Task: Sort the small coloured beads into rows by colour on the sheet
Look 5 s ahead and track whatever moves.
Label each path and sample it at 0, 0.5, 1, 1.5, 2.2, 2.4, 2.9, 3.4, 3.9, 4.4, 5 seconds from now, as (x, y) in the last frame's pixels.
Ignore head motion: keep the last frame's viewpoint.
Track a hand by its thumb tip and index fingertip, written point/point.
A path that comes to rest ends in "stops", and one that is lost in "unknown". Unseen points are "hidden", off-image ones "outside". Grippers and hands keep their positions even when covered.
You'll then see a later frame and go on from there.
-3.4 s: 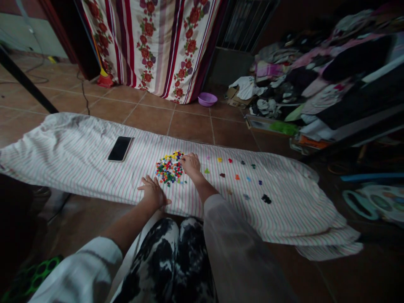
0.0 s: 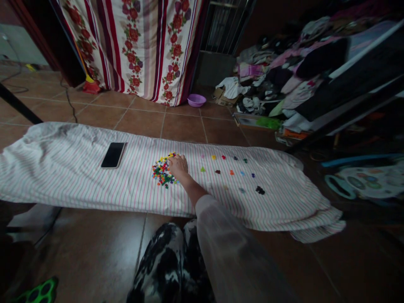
small grey bead: hidden hidden hidden hidden (195, 174) (198, 177) (203, 182) (245, 191) stops
right hand: (170, 161)/(168, 163) (167, 161)/(166, 161) (169, 161)/(167, 162) (171, 160)/(171, 159) (198, 170)/(197, 170) (202, 176)/(202, 174) (208, 182)/(206, 180) (247, 191)/(246, 189) (247, 193)/(240, 188) (249, 195)/(242, 188) (234, 187)/(227, 180)

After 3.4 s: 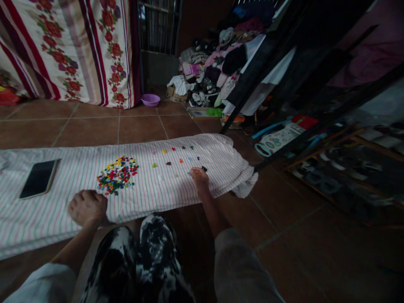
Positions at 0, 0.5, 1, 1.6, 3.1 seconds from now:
right hand: (192, 172)/(192, 170) (195, 174)/(190, 171) (196, 174)/(192, 170) (180, 172)/(175, 167) (136, 176)/(134, 174)

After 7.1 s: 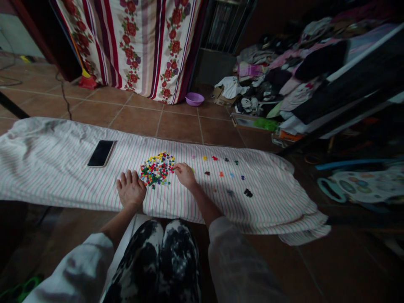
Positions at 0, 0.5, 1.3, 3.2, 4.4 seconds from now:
small red bead: (173, 169) (172, 170) (175, 170) (218, 159) (216, 158)
right hand: (177, 170)/(173, 169) (174, 174)/(172, 172) (177, 172)/(175, 170) (220, 160)/(215, 156) (169, 165)/(164, 164)

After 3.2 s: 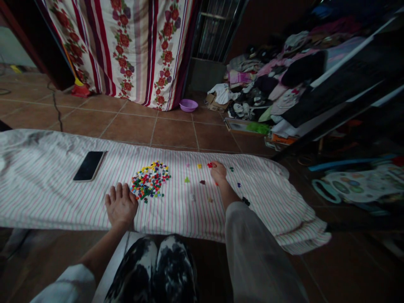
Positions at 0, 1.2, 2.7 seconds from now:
right hand: (215, 167)/(210, 163) (162, 175)/(157, 174) (162, 174)/(157, 173)

